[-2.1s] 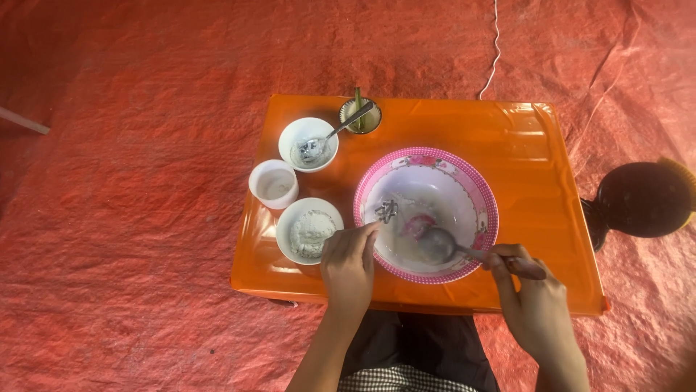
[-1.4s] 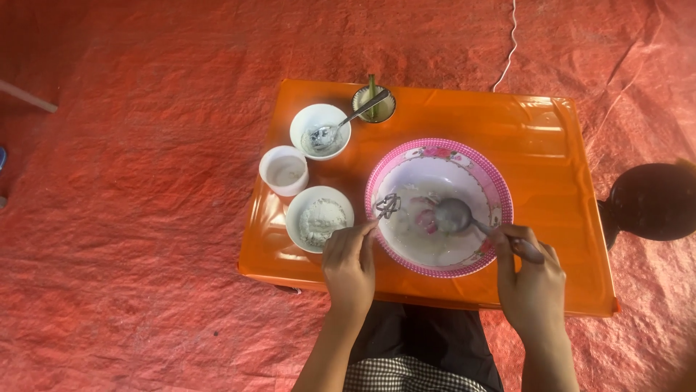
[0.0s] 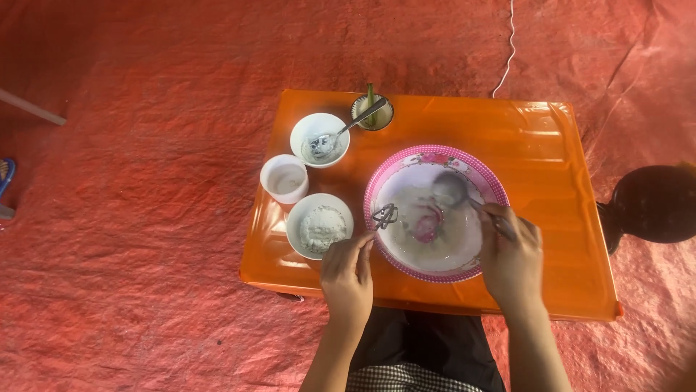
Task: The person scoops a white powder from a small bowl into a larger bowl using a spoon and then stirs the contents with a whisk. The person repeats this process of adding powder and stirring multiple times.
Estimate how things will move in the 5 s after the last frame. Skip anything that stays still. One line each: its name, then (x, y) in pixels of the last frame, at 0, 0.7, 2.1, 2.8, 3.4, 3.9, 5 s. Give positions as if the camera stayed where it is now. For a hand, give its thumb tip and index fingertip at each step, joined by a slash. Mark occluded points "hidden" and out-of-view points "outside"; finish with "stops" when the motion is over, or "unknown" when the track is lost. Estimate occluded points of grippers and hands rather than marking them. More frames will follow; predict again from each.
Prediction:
metal ladle with brown handle: (473, 204) (460, 202) (449, 207) (446, 199) (440, 216) (480, 246) (459, 208)
right hand: (485, 218)/(478, 211) (467, 215)/(462, 211) (470, 220)/(464, 217) (459, 218)/(455, 211) (462, 224)/(455, 224) (500, 256)/(490, 253) (481, 226)/(475, 224)

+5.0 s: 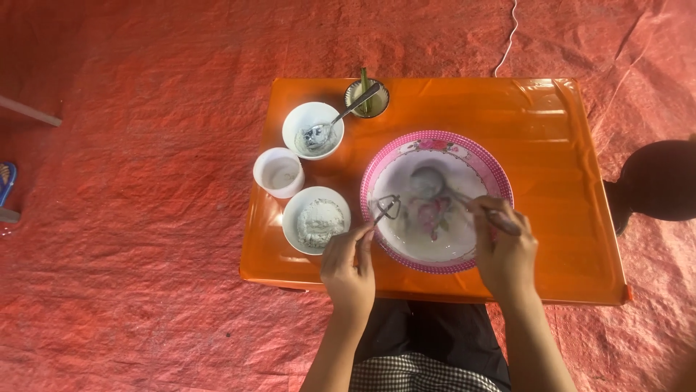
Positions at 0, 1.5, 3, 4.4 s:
metal ladle with brown handle: (458, 197) (466, 219) (486, 215) (453, 208)
right hand: (480, 215)/(475, 213) (487, 236)/(481, 231) (496, 230)/(491, 227) (475, 222)/(470, 221)

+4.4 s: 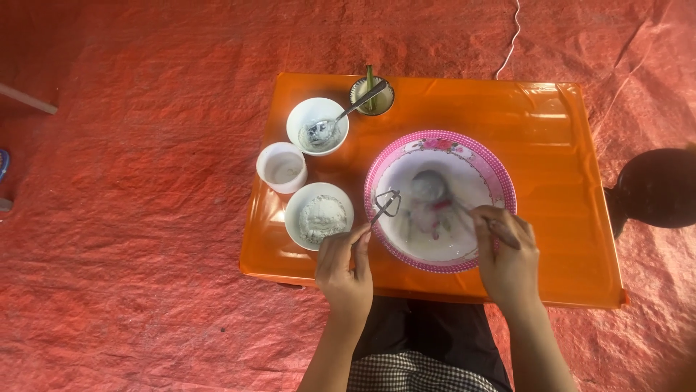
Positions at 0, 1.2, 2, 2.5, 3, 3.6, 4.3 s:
metal ladle with brown handle: (459, 207) (465, 221) (506, 200) (477, 194) (485, 222) (464, 171) (481, 168)
small metal whisk: (381, 212) (390, 221) (393, 221) (390, 221) (379, 216) stops
left hand: (365, 231)/(369, 226) (376, 241)/(376, 235) (378, 243)/(379, 238) (373, 243)/(374, 237) (359, 241)/(360, 235) (366, 240)/(367, 235) (360, 242)/(359, 235)
right hand: (481, 222)/(475, 221) (486, 232)/(489, 230) (529, 221)/(526, 218) (485, 216)/(480, 210) (509, 230)/(497, 227) (470, 173)/(475, 176) (489, 171)/(491, 175)

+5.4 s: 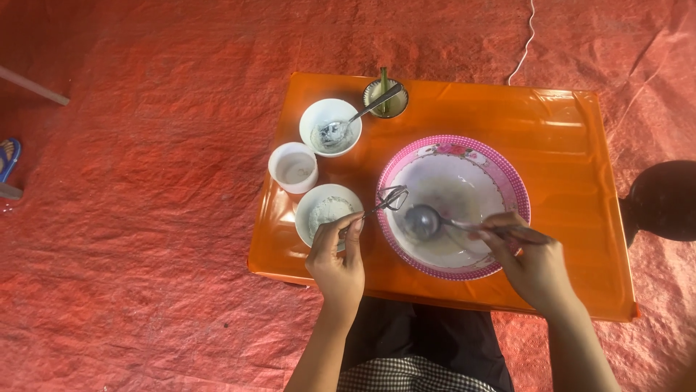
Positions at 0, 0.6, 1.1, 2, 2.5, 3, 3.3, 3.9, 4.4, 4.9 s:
metal ladle with brown handle: (463, 226) (447, 219) (499, 257) (471, 241) (467, 202) (451, 187) (450, 190) (436, 203) (431, 203) (449, 193)
left hand: (358, 221)/(361, 215) (361, 220)/(363, 214) (365, 223)/(366, 217) (361, 229)/(362, 224) (350, 233)/(353, 228) (343, 234)/(344, 229) (342, 234)/(345, 229) (345, 233)/(350, 228) stops
right hand: (481, 235)/(481, 238) (465, 239)/(465, 235) (513, 269)/(518, 265) (497, 243)/(496, 249) (471, 208)/(475, 216) (447, 189)/(461, 194) (447, 193)/(460, 197) (436, 206)/(445, 203) (435, 207)/(443, 205) (453, 207)/(453, 202)

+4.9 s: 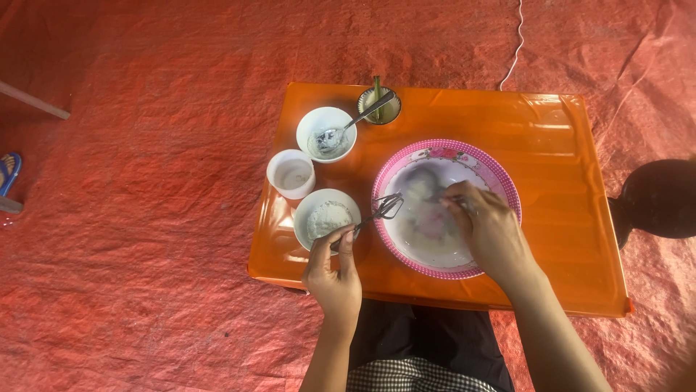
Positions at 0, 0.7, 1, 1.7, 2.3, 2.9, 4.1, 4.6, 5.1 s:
metal ladle with brown handle: (440, 193) (446, 218) (481, 196) (466, 192) (457, 200) (467, 216) (470, 221) (474, 221) (471, 225)
small metal whisk: (376, 215) (377, 211) (386, 213) (384, 213) (392, 214) (395, 213) (409, 207) (420, 206) (422, 213)
left hand: (346, 231)/(350, 228) (347, 232)/(349, 227) (364, 229)/(364, 223) (363, 230)/(367, 225) (370, 232)/(374, 227) (373, 232)/(373, 226) (393, 222)/(394, 215) (408, 221)/(408, 216) (408, 225)/(410, 221)
right hand: (445, 205)/(445, 200) (467, 228)/(460, 223) (505, 214)/(495, 211) (475, 205)/(477, 203) (478, 205)/(478, 208) (485, 219)/(486, 224) (497, 246)/(486, 242) (502, 250)/(491, 244) (491, 253)/(482, 245)

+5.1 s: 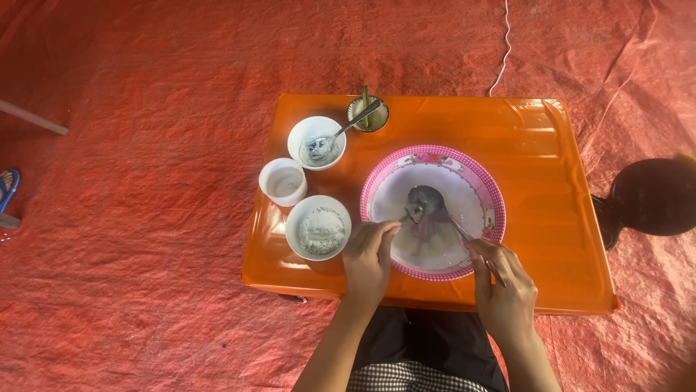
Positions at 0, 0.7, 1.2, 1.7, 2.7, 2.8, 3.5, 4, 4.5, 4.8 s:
left hand: (396, 228)/(397, 224) (407, 238)/(405, 234) (405, 236)/(405, 231) (410, 236)/(407, 233) (415, 237)/(409, 233) (412, 238)/(407, 234) (417, 236)/(413, 233) (417, 239)/(409, 238) (419, 240)/(414, 238) (412, 235)/(411, 233)

